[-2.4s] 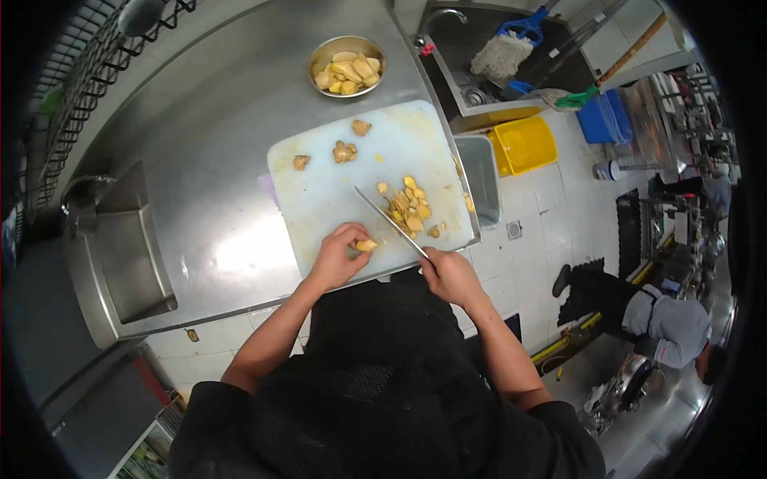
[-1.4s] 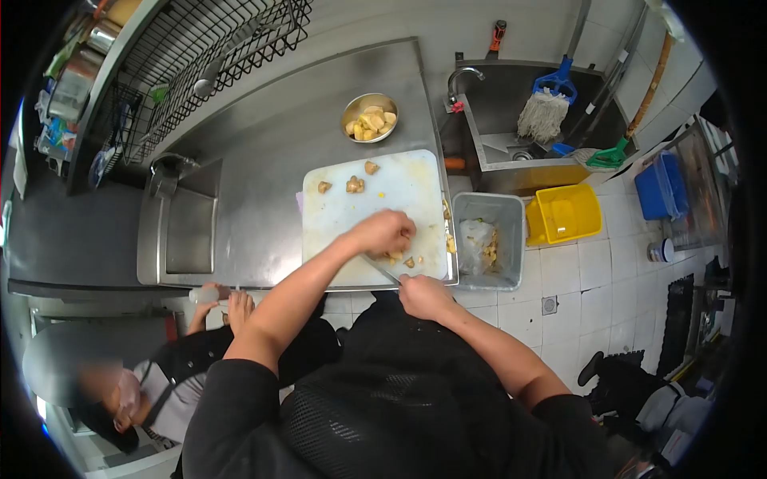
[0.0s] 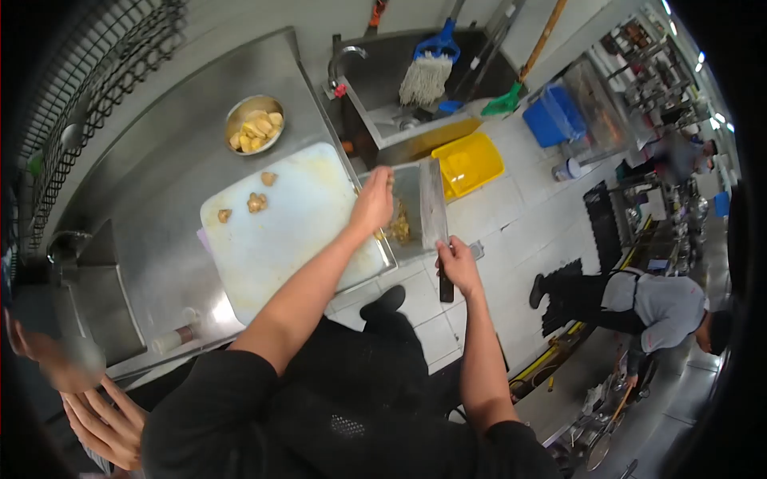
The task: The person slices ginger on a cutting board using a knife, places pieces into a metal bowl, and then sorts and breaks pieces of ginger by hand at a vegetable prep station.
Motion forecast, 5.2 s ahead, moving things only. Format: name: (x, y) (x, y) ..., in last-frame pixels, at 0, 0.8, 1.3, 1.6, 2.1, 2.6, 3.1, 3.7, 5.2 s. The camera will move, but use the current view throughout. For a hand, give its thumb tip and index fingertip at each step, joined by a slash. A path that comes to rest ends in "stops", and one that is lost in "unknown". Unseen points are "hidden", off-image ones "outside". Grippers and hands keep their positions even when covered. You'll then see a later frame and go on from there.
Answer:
steel cleaver: (437, 222) (462, 289) (492, 235) (472, 216) (473, 213) (369, 226) (347, 286) hidden hidden
small unpeeled ginger chunk: (224, 216) (224, 216) (224, 216) (253, 251) (315, 317) (380, 373) (439, 416) hidden hidden
knobby unpeeled ginger chunk: (256, 202) (256, 202) (256, 202) (256, 202) (322, 290) (398, 375) (449, 415) hidden hidden
small unpeeled ginger chunk: (268, 178) (268, 178) (268, 178) (268, 178) (328, 274) (398, 368) (443, 416) hidden hidden
left hand: (389, 185)/(388, 171) (386, 239)/(378, 225) (279, 224)/(242, 221) (272, 206)/(222, 187) (287, 199)/(276, 200) (364, 384)/(372, 371) (436, 426)/(435, 422) outside outside
right hand: (436, 239)/(440, 251) (444, 301)/(442, 316) (468, 228)/(472, 239) (466, 227)/(471, 239) (469, 230)/(473, 240) (368, 214)/(359, 203) (418, 386)/(411, 383) outside outside

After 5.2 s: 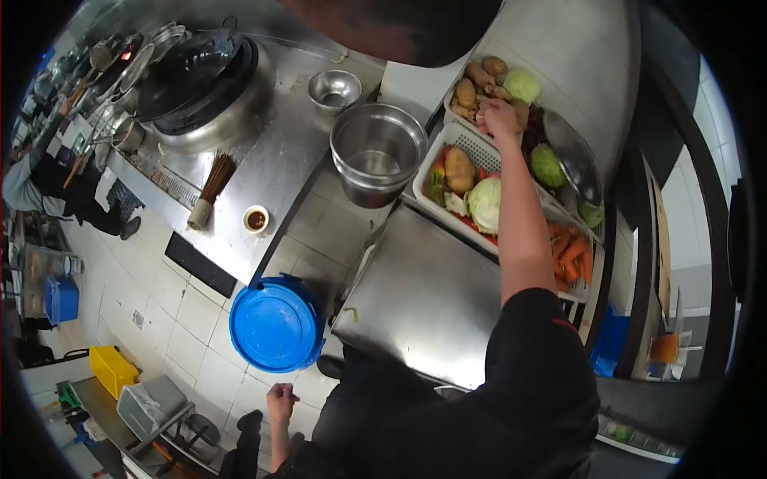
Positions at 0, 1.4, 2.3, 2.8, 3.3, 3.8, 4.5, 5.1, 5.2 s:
medium ginger root: hidden hidden hidden hidden hidden hidden (464, 100) (459, 147) (431, 179)
oblong brown potato: hidden (502, 65) (517, 112) stops
left hand: (289, 380)/(290, 385) (304, 373)/(296, 373) (307, 318)/(295, 315) (310, 317)/(305, 317) (302, 327)/(298, 327) (297, 377)/(287, 378) (299, 370)/(295, 370) (301, 338)/(299, 339) (307, 334)/(309, 339)
right hand: (478, 99)/(478, 98) (494, 81)/(492, 59) (473, 104)/(469, 96) (490, 83)/(491, 78) (471, 100)/(477, 96) (452, 111)/(453, 112) (479, 107)/(474, 99) (470, 137)/(462, 129) (440, 171)/(431, 166)

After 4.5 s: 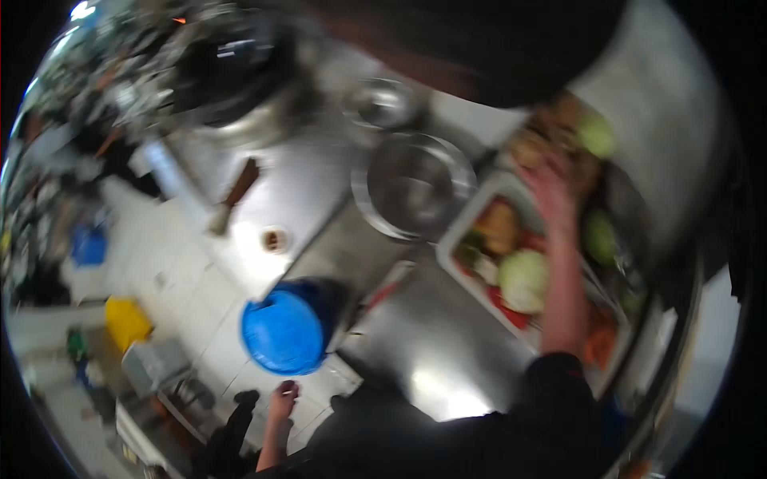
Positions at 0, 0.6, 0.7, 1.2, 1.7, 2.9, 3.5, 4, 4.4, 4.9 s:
medium ginger root: (529, 151) (508, 219) (462, 259) (339, 373) hidden (366, 380) (369, 367) (372, 356) (383, 321) (397, 320)
left hand: (295, 383)/(293, 380) (300, 363)/(299, 362) (305, 363)/(307, 366) (333, 338)/(340, 349) (308, 348)/(316, 355) (355, 371)/(358, 371) (333, 329)/(351, 347) (349, 292)/(368, 306) (360, 282)/(380, 298) (378, 289)/(394, 301)
right hand: (545, 164)/(541, 153) (524, 210)/(517, 197) (476, 251)/(467, 241) (489, 241)/(494, 231) (560, 195)/(570, 198) (368, 398)/(357, 376) (353, 358)/(356, 345) (366, 327)/(368, 306) (397, 290)/(381, 280) (420, 285)/(408, 295)

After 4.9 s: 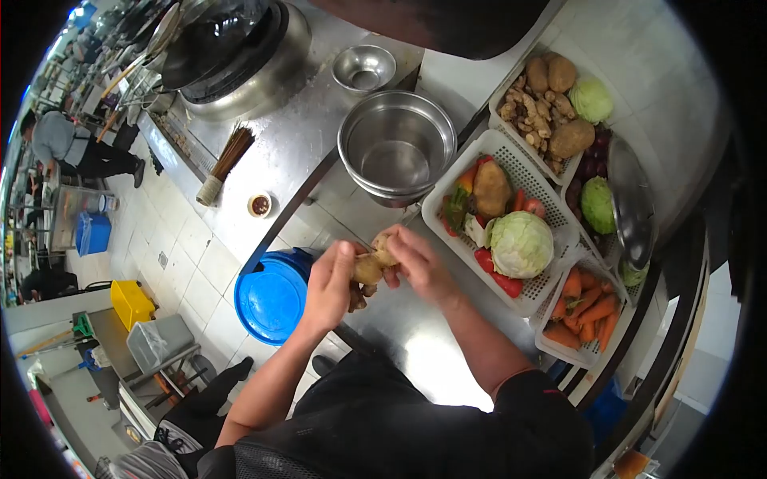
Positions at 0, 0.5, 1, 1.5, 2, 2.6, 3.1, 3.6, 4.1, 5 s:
medium ginger root: (366, 273) (363, 308) (361, 338) (386, 305) (382, 299) (324, 328) (314, 348) (309, 342) stops
large branched ginger root: hidden hidden hidden hidden hidden hidden hidden hidden (584, 96) (535, 127)
left hand: (343, 238)/(364, 253) (345, 238)/(363, 271) (350, 273)/(369, 292) (378, 258)/(394, 293) (362, 249)/(390, 278) (313, 289)/(330, 313) (301, 317)/(315, 329) (297, 312)/(310, 324) (303, 315)/(314, 325) (302, 310)/(309, 318)
right hand: (390, 236)/(379, 247) (354, 250)/(363, 252) (337, 284)/(349, 281) (535, 100)/(544, 109) (387, 296)/(382, 280) (567, 118)/(575, 103) (586, 98)/(581, 89) (565, 101)/(576, 90) (586, 107)/(597, 104) (554, 82)/(551, 67)

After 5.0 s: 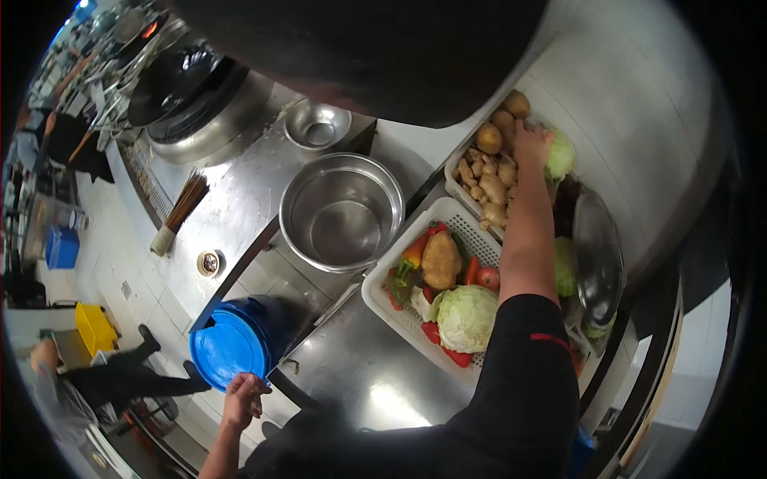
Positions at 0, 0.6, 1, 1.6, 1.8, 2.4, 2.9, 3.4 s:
medium ginger root: (255, 405) (249, 411) (248, 407) (257, 385) (285, 377) hidden hidden hidden
large branched ginger root: (494, 188) (494, 188) (494, 188) (498, 181) (333, 329) (318, 370) (284, 394) (213, 416)
left hand: (248, 372)/(256, 379) (239, 377)/(247, 384) (239, 374)/(248, 381) (247, 360)/(263, 362) (273, 365)/(292, 345) (234, 366)/(265, 384) (212, 416)/(237, 418) (157, 448)/(170, 451)
right hand: (522, 134)/(520, 118) (528, 142)/(529, 117) (527, 135)/(529, 111) (516, 183)/(518, 163) (337, 353)/(347, 324) (489, 192)/(518, 171) (548, 177)/(558, 172) (228, 409)/(241, 351)

